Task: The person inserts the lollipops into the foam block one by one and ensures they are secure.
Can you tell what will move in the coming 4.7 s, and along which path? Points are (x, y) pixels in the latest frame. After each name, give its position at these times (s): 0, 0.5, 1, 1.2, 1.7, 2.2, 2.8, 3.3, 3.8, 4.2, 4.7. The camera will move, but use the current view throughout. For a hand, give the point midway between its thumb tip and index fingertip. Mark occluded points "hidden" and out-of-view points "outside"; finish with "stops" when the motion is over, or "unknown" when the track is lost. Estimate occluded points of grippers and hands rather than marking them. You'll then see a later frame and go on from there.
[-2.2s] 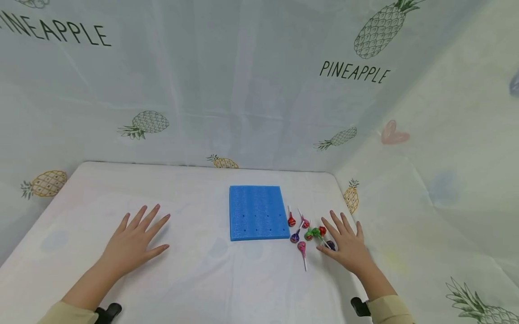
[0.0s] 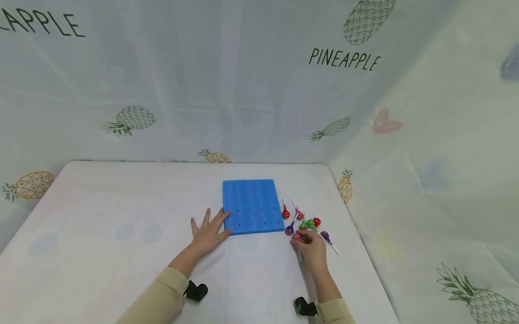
pink lollipop: (297, 237) (293, 230) (275, 220) (267, 218) (256, 213) (247, 213) (243, 215) stops
right hand: (295, 239) (294, 231) (275, 223) (267, 220) (255, 215) (246, 215) (241, 217) (238, 218) (238, 220) (237, 221) (263, 215)

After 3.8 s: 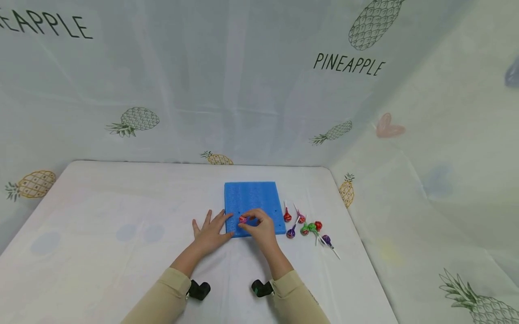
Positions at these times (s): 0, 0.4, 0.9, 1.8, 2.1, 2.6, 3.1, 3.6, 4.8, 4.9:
pink-red lollipop: (302, 219) (302, 219) (302, 219) (302, 219) (303, 218) (303, 219) (303, 218) (305, 215) (277, 215) (276, 216)
right hand: (240, 222) (239, 223) (265, 218) (301, 218) (300, 219) (303, 222) (301, 222) (304, 217) (276, 218) (274, 219)

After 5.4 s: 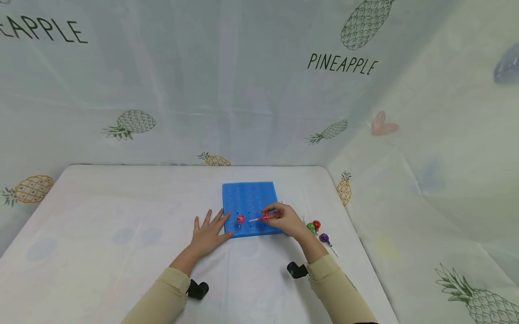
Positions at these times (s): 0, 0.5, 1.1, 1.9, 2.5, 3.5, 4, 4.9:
pink-red lollipop: (266, 217) (258, 207) (246, 203) (240, 203) (240, 203) (239, 206) stops
right hand: (264, 219) (256, 210) (244, 204) (238, 205) (237, 206) (239, 207) (260, 212) (288, 230)

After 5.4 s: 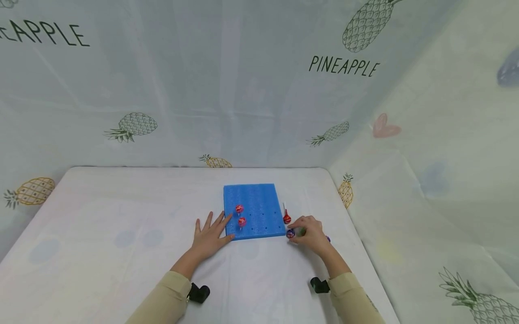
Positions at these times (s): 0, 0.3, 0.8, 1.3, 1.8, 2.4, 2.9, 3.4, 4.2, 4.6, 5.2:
dark blue and red lollipop: (290, 234) (291, 233) (292, 233) (295, 227) (295, 217) (283, 209) (268, 206) (258, 208) (254, 206) stops
right hand: (289, 237) (288, 238) (289, 238) (294, 231) (294, 219) (281, 212) (266, 209) (255, 210) (252, 208) stops

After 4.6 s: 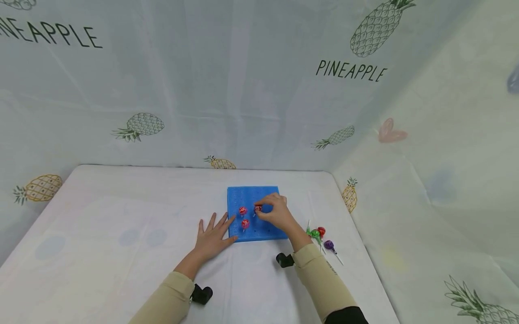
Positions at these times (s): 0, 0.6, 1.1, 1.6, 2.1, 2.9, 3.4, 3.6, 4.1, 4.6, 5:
right hand: (255, 210) (254, 211) (253, 210) (254, 211) (263, 212) (298, 233) (315, 242) (320, 246) (331, 249) stops

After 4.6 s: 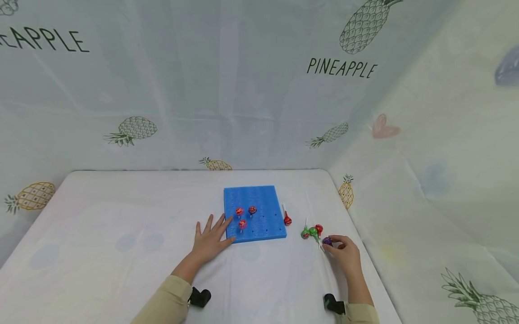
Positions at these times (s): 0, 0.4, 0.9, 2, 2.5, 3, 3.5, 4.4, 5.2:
purple lollipop: (327, 241) (327, 241) (323, 236) (292, 229) (279, 225) (269, 221) (262, 220) (259, 220) (256, 220)
right hand: (330, 246) (329, 245) (326, 238) (295, 231) (282, 226) (272, 224) (264, 223) (261, 222) (259, 223)

